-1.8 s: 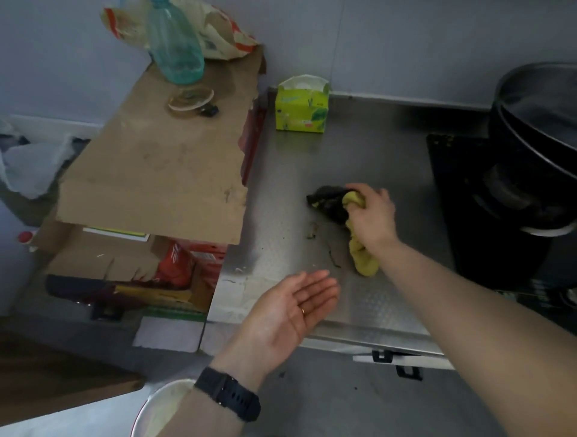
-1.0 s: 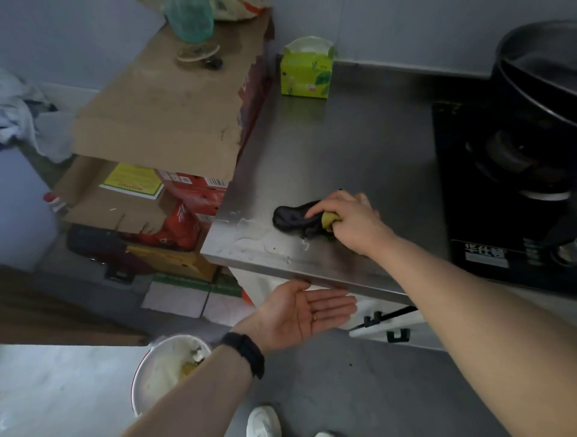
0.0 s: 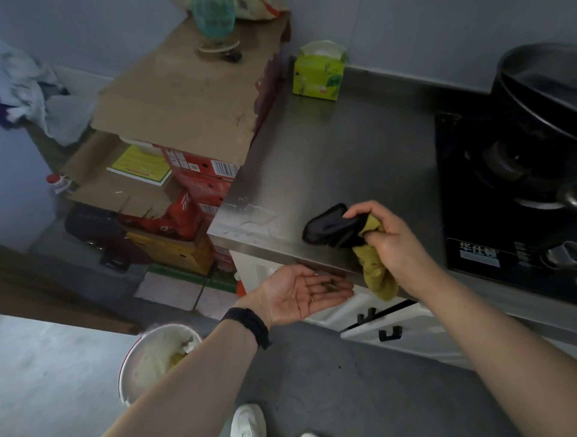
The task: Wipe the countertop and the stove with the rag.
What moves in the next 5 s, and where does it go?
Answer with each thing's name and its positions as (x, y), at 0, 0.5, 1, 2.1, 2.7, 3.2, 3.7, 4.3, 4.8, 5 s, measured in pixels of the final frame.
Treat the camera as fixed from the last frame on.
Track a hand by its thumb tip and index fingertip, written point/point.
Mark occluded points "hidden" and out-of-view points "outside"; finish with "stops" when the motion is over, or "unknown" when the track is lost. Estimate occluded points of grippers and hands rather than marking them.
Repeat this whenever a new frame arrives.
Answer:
yellow and black rag: (353, 238) (339, 228) (318, 242) (358, 211) (359, 190) (297, 190) (242, 214) (229, 209) (295, 211) (349, 226)
small green food scraps: (330, 286) (331, 286) hidden (309, 283) (304, 284) (274, 275) (258, 273) (256, 273) (279, 279) (300, 282)
left hand: (318, 275)/(344, 284) (319, 275)/(345, 286) (319, 270)/(341, 282) (296, 272)/(322, 281) (293, 269)/(319, 281) (258, 259)/(286, 271) (241, 254)/(267, 266) (241, 252)/(264, 265) (265, 264)/(293, 274) (287, 268)/(316, 279)
right hand: (365, 240)/(343, 217) (326, 234)/(345, 226) (314, 256)/(312, 241) (356, 232)/(366, 195) (351, 193)/(370, 176) (291, 189)/(300, 165) (238, 226)/(235, 203) (221, 220)/(221, 196) (290, 216)/(288, 192) (342, 226)/(349, 209)

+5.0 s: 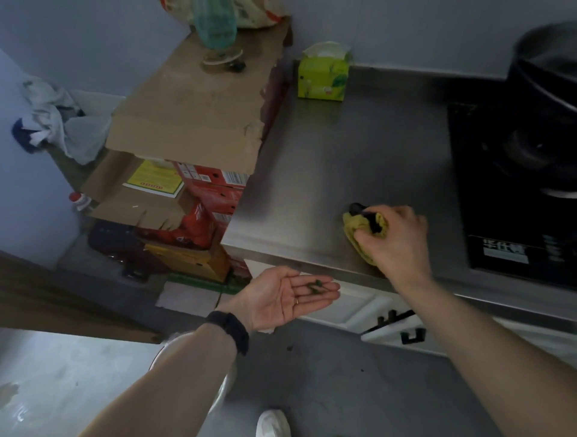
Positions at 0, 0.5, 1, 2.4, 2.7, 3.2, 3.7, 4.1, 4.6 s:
yellow and black rag: (363, 229) (330, 240) (305, 262) (296, 210) stops
small green food scraps: (316, 287) (335, 289) hidden (259, 217) (211, 234) (163, 376) (187, 382) hidden hidden
left hand: (302, 275)/(332, 285) (326, 272)/(347, 283) (307, 253)/(333, 262) (254, 206)/(267, 203) (193, 220)/(215, 215) (145, 381)/(166, 370) (166, 375)/(192, 372) (165, 370)/(194, 368) (160, 364)/(182, 362)
right hand: (356, 230)/(362, 211) (321, 240)/(326, 214) (283, 254)/(289, 225) (279, 154)/(276, 152) (207, 176)/(195, 184) (196, 324)/(191, 330) (186, 370)/(175, 372) (180, 380)/(183, 373) (199, 356)/(204, 353)

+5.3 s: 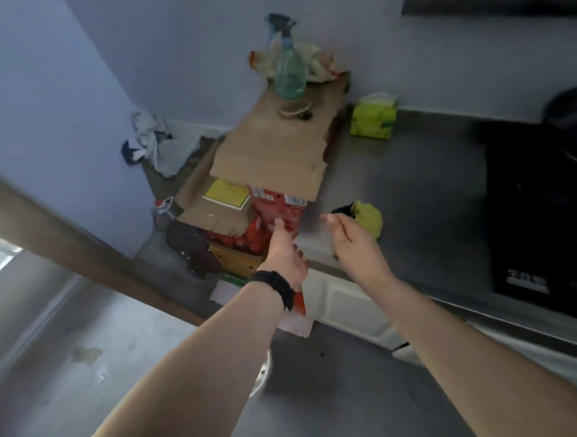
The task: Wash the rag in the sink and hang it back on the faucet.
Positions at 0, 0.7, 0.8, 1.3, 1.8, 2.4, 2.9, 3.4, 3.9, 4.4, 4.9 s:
yellow and black rag: (363, 219) (363, 225) (359, 227) (393, 229) outside hidden hidden hidden hidden hidden hidden
left hand: (283, 213)/(304, 223) (376, 214)/(348, 196) (372, 212)/(354, 204) (403, 210)/(404, 218) outside unknown
right hand: (330, 214)/(319, 220) (360, 240)/(387, 206) (358, 227)/(384, 210) (400, 201)/(400, 219) outside unknown

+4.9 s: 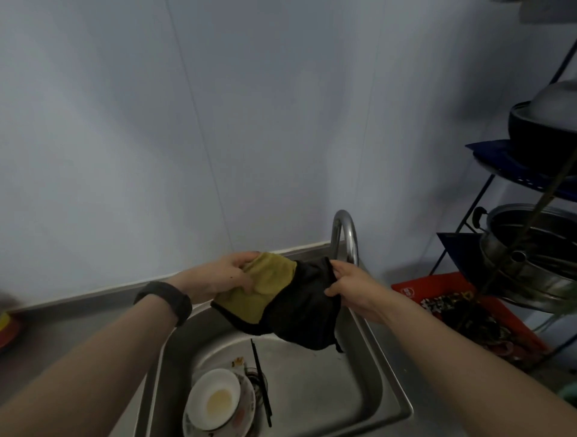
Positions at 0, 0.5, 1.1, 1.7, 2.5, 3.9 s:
yellow and black rag: (281, 298) (272, 269) (268, 276) (261, 276) (356, 225) (345, 231)
left hand: (253, 291)/(277, 268) (222, 261)/(246, 260) (270, 250)/(273, 248) (242, 245)/(245, 215) (327, 208)/(326, 200) (329, 214)/(324, 212)
right hand: (330, 294)/(311, 271) (331, 260)/(304, 263) (296, 248)/(289, 225) (308, 261)/(260, 281) (379, 201)/(378, 203) (370, 214)/(363, 213)

